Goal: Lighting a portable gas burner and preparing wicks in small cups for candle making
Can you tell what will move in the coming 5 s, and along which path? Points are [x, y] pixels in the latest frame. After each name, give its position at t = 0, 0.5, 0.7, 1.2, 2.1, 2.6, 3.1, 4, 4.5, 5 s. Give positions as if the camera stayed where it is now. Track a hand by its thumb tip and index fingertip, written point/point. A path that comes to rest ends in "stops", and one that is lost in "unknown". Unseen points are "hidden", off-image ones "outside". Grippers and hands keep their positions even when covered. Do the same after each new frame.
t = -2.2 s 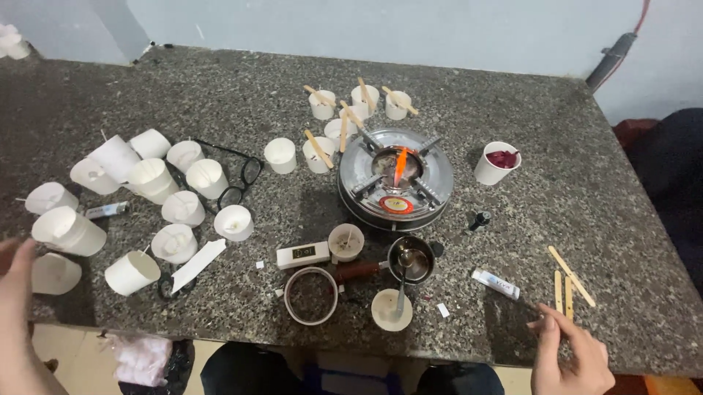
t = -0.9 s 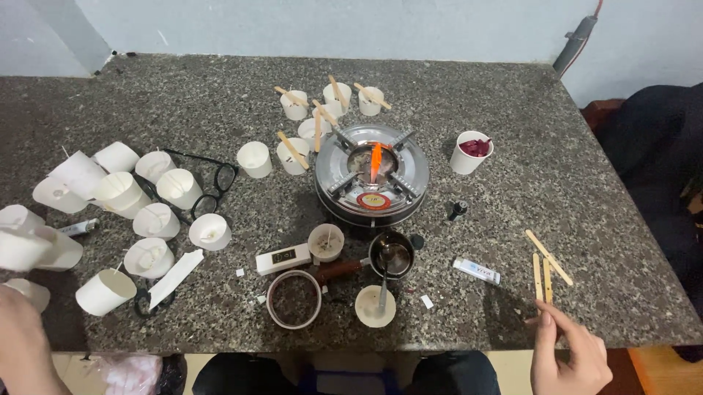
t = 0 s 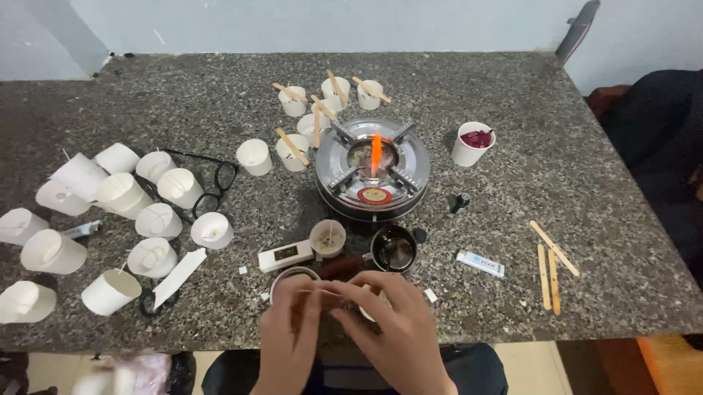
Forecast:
wooden craft stick: [554, 281] [554, 281] [554, 281] [554, 281] [554, 281] [554, 281] [554, 281] [554, 281] [553, 280] [561, 266]
thin white candle wick: [324, 292] [375, 298] [382, 301] [386, 302] [406, 285] [385, 292] [372, 299] stops
left hand: [316, 292]/[322, 287] [357, 312]/[369, 302] [364, 314]/[370, 301] [367, 306]/[377, 303] [365, 306]/[364, 290] [381, 321]/[359, 282] [379, 322]/[359, 281] [378, 325]/[358, 282] [374, 328]/[353, 284] [375, 324]/[358, 286]
right hand: [339, 306]/[337, 280] [370, 303]/[366, 305] [376, 305]/[368, 301] [382, 305]/[378, 302] [395, 291]/[393, 292] [389, 298]/[392, 294] [370, 302]/[378, 299] [524, 275]/[530, 264] [555, 291]/[566, 295] [560, 298]/[558, 290]

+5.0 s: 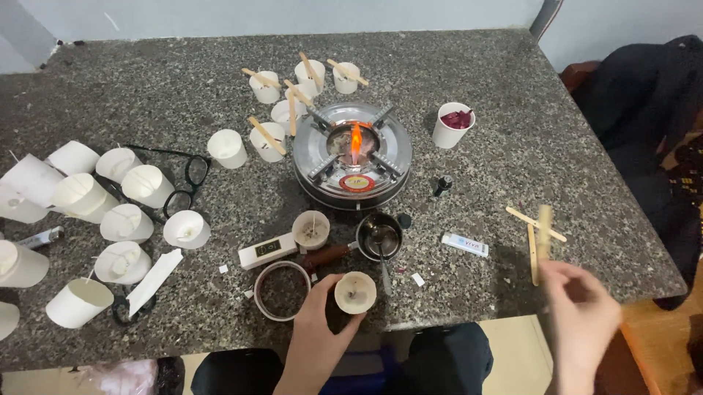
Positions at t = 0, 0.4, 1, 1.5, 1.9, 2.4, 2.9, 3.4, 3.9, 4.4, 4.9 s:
wooden craft stick: [544, 244] [348, 292] [357, 280] [364, 279] [366, 285] [362, 284] [361, 289] stops
left hand: [363, 313]/[345, 276] [361, 313]/[354, 280] [361, 312]/[356, 275] [364, 303]/[353, 272] [358, 276]/[353, 267] [362, 292]/[361, 282] [363, 293]/[363, 284] [365, 292]/[363, 290] [364, 292]/[362, 286] [364, 293]/[362, 289] [352, 308]/[345, 276]
right hand: [542, 274]/[540, 266] [363, 315]/[364, 316] [367, 301]/[364, 303] [375, 299]/[371, 314] [378, 299]/[378, 326] [374, 303]/[368, 306] [373, 308]/[369, 311] stops

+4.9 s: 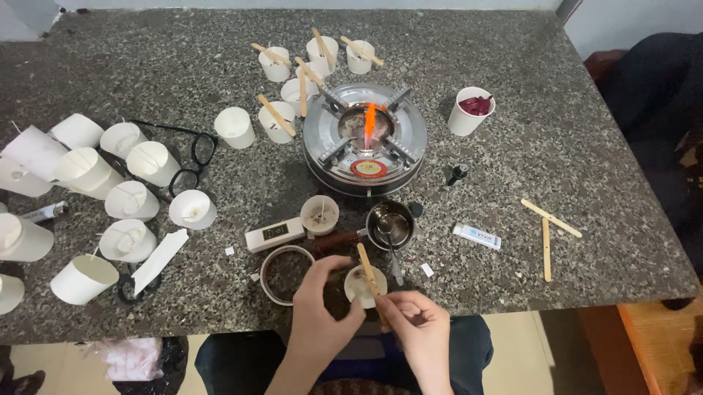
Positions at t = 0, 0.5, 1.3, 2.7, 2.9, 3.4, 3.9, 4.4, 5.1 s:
small paper candle cup: [366, 286] [366, 286] [369, 285] [353, 288] [319, 292] [303, 297] [331, 290] [360, 265] [372, 251]
wooden craft stick: [371, 280] [372, 284] [373, 286] [354, 291] [318, 295] [290, 304] [328, 295] [363, 268] [376, 262]
small metal pot with wooden handle: [390, 225] [390, 225] [390, 225] [390, 225] [390, 225] [390, 227] [396, 237] [413, 220] [419, 217]
metal spoon: [393, 250] [393, 250] [393, 250] [393, 250] [393, 250] [393, 250] [421, 243] [432, 216] [438, 211]
thin white candle wick: hidden hidden hidden [353, 288] [321, 289] [304, 294] [332, 288] [361, 264] [372, 247]
left hand: [360, 295]/[354, 263] [368, 307]/[365, 268] [370, 286]/[374, 276] [360, 313]/[342, 263] [331, 316]/[304, 265] [316, 318]/[285, 265] [342, 314]/[318, 260] [371, 286]/[345, 232] [359, 278]/[343, 229]
right hand: [379, 300]/[380, 302] [383, 304]/[383, 308] [384, 302]/[384, 306] [402, 290]/[389, 300] [378, 290]/[363, 275] [350, 245]/[342, 233] [389, 276]/[372, 284] [426, 263]/[415, 279] [436, 258]/[425, 274]

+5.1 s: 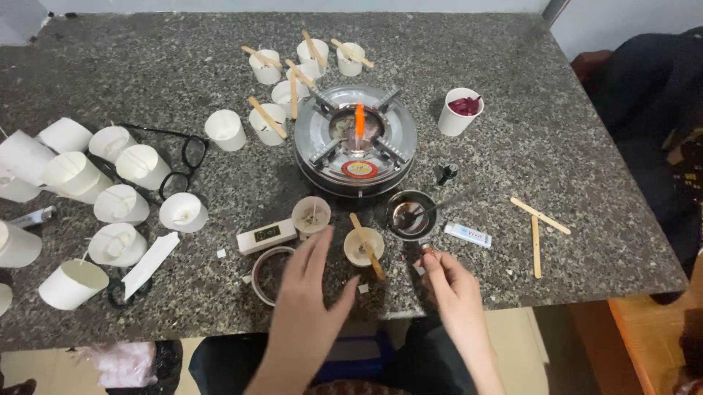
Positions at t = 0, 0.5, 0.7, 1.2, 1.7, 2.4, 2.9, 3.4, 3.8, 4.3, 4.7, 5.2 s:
small metal pot with wooden handle: [412, 215] [415, 220] [412, 216] [398, 217] [392, 218] [388, 219] [386, 219] [384, 219] [385, 214] stops
metal spoon: [431, 208] [450, 187] [432, 179] [379, 206] [370, 208] [361, 207] [358, 207] [355, 209] [351, 208] stops
left hand: [353, 276]/[336, 228] [463, 193]/[450, 186] [446, 184]/[430, 190] [377, 209]/[378, 201] [364, 213]/[364, 204] [356, 213]/[356, 206] [354, 213]/[354, 208] [351, 213]/[352, 208] [346, 214]/[348, 207] stops
right hand: [429, 256]/[418, 272] [428, 253]/[422, 271] [428, 253]/[425, 276] [423, 259]/[416, 257] [415, 262]/[418, 250] [412, 267]/[413, 253] stops

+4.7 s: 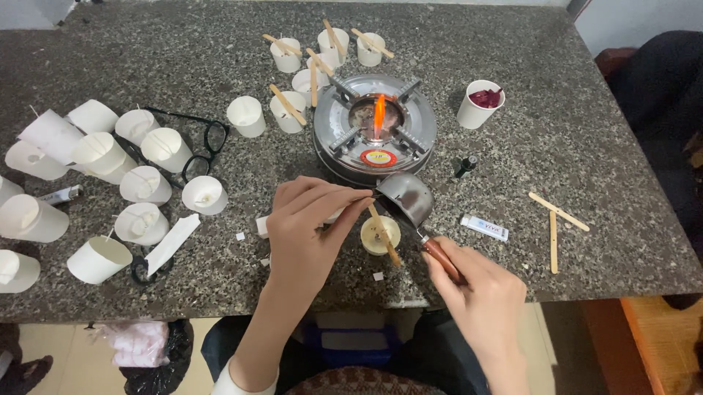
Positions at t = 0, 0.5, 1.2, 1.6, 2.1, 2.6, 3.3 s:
small metal pot with wooden handle: [404, 200] [406, 200] [404, 202] [395, 210] [392, 214] [397, 210] [401, 208]
left hand: [367, 199]/[367, 195] [368, 199]/[369, 195] [374, 224]/[373, 216] [365, 226]/[363, 223] [362, 232]/[364, 230] [368, 228]/[369, 223] [380, 226]/[380, 218]
right hand: [432, 257]/[433, 243] [433, 257]/[435, 245] [431, 257]/[434, 245] [424, 264]/[424, 251] [424, 269]/[423, 258] [426, 267]/[425, 255] [430, 258]/[425, 254]

